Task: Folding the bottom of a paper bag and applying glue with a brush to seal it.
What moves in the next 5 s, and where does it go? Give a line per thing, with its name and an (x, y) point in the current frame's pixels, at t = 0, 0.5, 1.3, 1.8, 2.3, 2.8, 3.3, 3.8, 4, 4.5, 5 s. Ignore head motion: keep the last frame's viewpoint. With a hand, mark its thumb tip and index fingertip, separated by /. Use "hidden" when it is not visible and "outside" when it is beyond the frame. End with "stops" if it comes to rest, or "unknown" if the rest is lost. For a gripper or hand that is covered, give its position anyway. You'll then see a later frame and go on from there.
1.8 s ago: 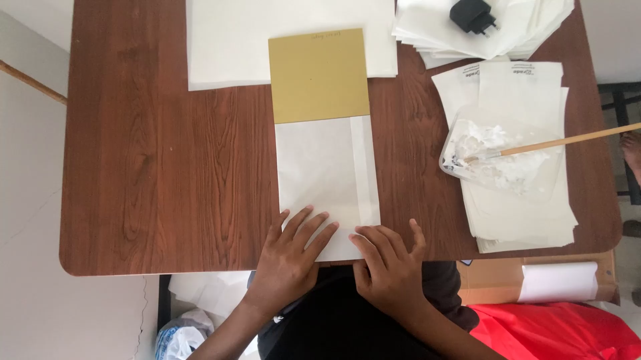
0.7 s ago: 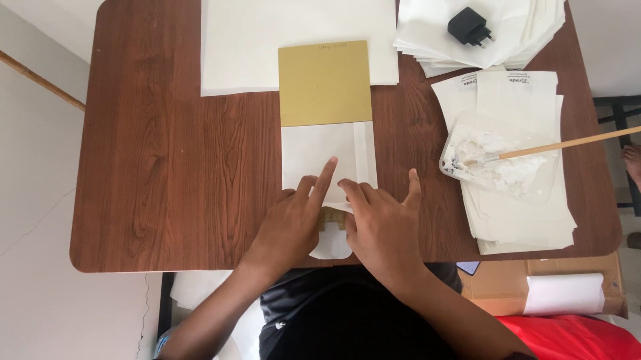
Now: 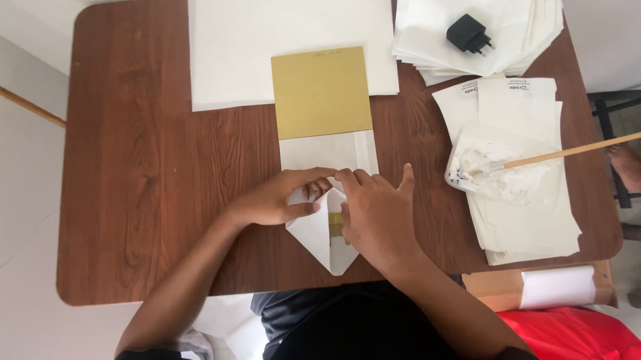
white paper bag: (330, 194) (326, 189) (326, 186) (330, 183) (333, 174) (333, 176) (333, 180) (335, 179) (335, 177) stops
left hand: (316, 206)/(341, 174) (329, 192)/(335, 166) (328, 183)/(334, 176) (329, 181)/(336, 182) (371, 217)/(344, 224) (355, 200)/(345, 215) (342, 193)/(350, 192) (349, 192)/(355, 192) (352, 189)/(354, 191) (340, 187)/(346, 178) (331, 182)/(334, 182)
right hand: (348, 206)/(339, 178) (342, 198)/(340, 180) (344, 194)/(344, 190) (352, 197)/(348, 190) (361, 191)/(355, 190) (360, 190)/(356, 190) (356, 188)/(353, 190) (361, 187)/(355, 191) (363, 187)/(355, 192) (354, 190)/(355, 199) (352, 190)/(353, 194)

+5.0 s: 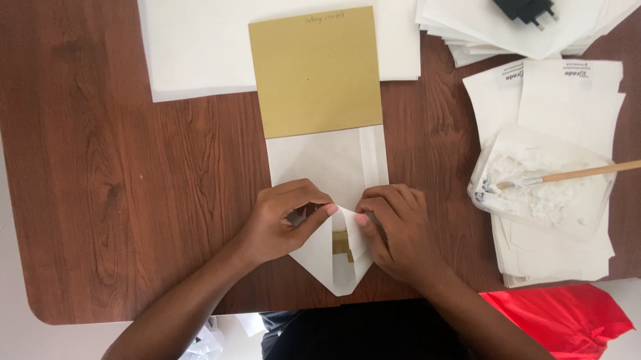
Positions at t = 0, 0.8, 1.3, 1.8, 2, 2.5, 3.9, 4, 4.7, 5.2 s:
left hand: (332, 208)/(336, 210) (324, 187)/(323, 190) (315, 201)/(314, 189) (318, 222)/(317, 191) (319, 226)/(321, 186) (317, 219)/(319, 183) (307, 226)/(321, 215) (306, 225)/(326, 209) (312, 220)/(329, 197) (326, 221)/(332, 188)
right hand: (357, 214)/(357, 213) (346, 194)/(351, 205) (345, 190)/(351, 195) (344, 188)/(349, 189) (343, 191)/(346, 191) (354, 204)/(335, 188) (346, 267)/(343, 229) (342, 267)/(337, 228) (337, 257)/(340, 213) (357, 252)/(361, 214)

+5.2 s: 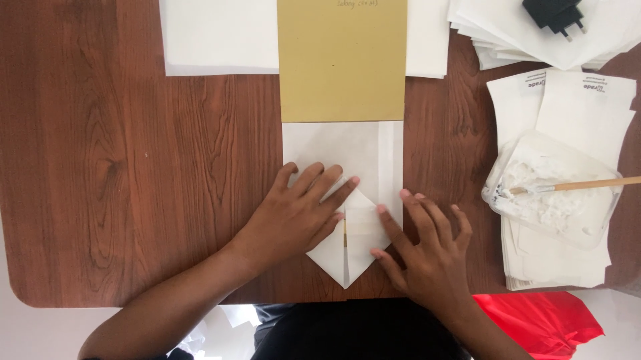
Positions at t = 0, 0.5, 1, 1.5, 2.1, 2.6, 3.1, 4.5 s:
white paper bag: (345, 196) (345, 196) (345, 194) (347, 197) (347, 199) (354, 203) (366, 196) (356, 197)
wooden glue brush: (593, 183) (593, 183) (593, 183) (593, 183) (593, 183) (593, 183) (628, 171) (637, 233)
left hand: (343, 213)/(354, 179) (355, 232)/(353, 162) (349, 272)/(349, 161) (348, 285)/(347, 173) (341, 230)/(343, 175) (336, 216)/(342, 178) (354, 231)/(355, 217) (344, 239)/(338, 221)
right hand: (374, 246)/(380, 208) (350, 234)/(353, 193) (338, 273)/(355, 192) (341, 294)/(355, 190) (498, 223)/(509, 214) (634, 248)/(613, 193) outside outside

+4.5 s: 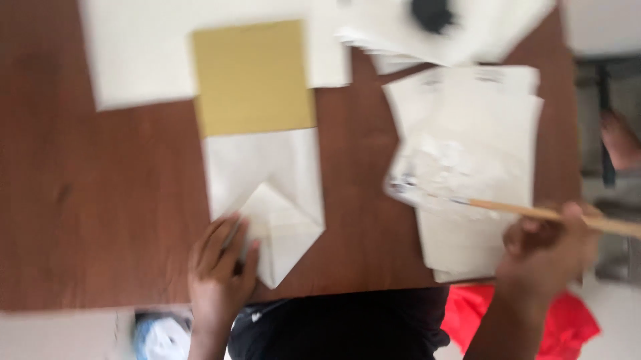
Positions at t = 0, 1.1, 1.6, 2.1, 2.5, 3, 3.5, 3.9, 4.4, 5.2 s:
white paper bag: (265, 200) (246, 196) (246, 196) (247, 197) (246, 197) (247, 198) (247, 198) (247, 197) (254, 196) (255, 196)
wooden glue brush: (556, 216) (410, 233) (406, 230) (394, 248) (387, 253) (391, 249) (385, 257) (428, 245) (424, 240) (401, 257)
left hand: (254, 239)/(247, 223) (237, 245)/(223, 230) (238, 244)/(223, 230) (238, 244)/(223, 230) (238, 245)/(223, 230) (239, 245)/(224, 231) (239, 246)/(225, 231) (240, 244)/(225, 232) (260, 240)/(236, 232) (264, 241)/(237, 232)
right hand: (568, 207)/(574, 214) (336, 229)/(346, 229) (328, 227)/(342, 230) (315, 246)/(332, 242) (311, 245)/(319, 251) (322, 243)/(330, 253) (312, 253)/(326, 260) (366, 245)/(378, 245) (364, 234)/(373, 238) (364, 261)/(347, 263)

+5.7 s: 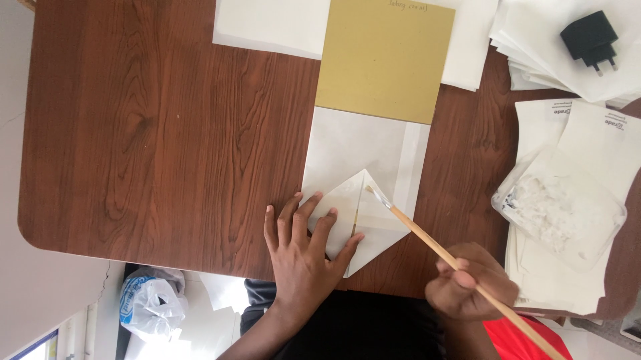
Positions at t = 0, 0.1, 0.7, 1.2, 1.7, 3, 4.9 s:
white paper bag: (362, 184) (361, 184) (362, 185) (362, 185) (361, 185) (364, 185) (369, 202)
wooden glue brush: (465, 274) (469, 278) (455, 271) (437, 279) (436, 273) (497, 240) (616, 211)
left hand: (360, 232)/(334, 218) (360, 232)/(333, 217) (361, 232)/(334, 218) (360, 233)/(334, 218) (360, 232)/(334, 219) (362, 231)/(336, 218) (346, 219)/(344, 191)
right hand: (466, 273)/(465, 261) (475, 277)/(461, 275) (447, 264)/(448, 252) (430, 277)/(430, 265) (431, 271)/(431, 260) (476, 222)/(469, 231) outside

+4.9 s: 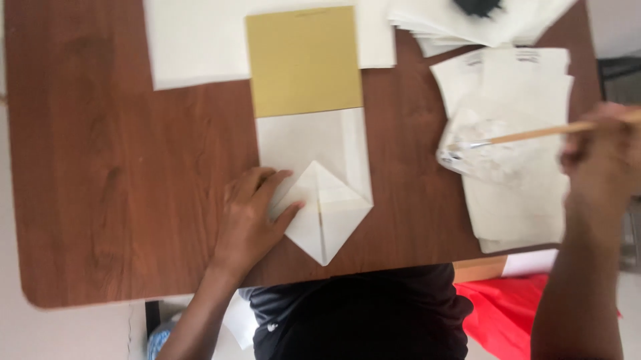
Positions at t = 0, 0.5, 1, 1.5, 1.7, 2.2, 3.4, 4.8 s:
wooden glue brush: (556, 130) (565, 105) (521, 137) stops
left hand: (299, 201)/(290, 175) (301, 199)/(296, 172) (294, 200)/(292, 174) (290, 198)/(290, 177) (291, 197)/(289, 177) (289, 200)/(287, 190) (296, 211)/(283, 200) (302, 228)/(307, 199)
right hand: (612, 111)/(598, 114) (552, 91)/(561, 128) (384, 206)/(385, 203) (341, 190)/(332, 181) (332, 189)/(324, 179) (308, 166)/(305, 164) (319, 207)/(309, 209) (314, 242)/(307, 205)

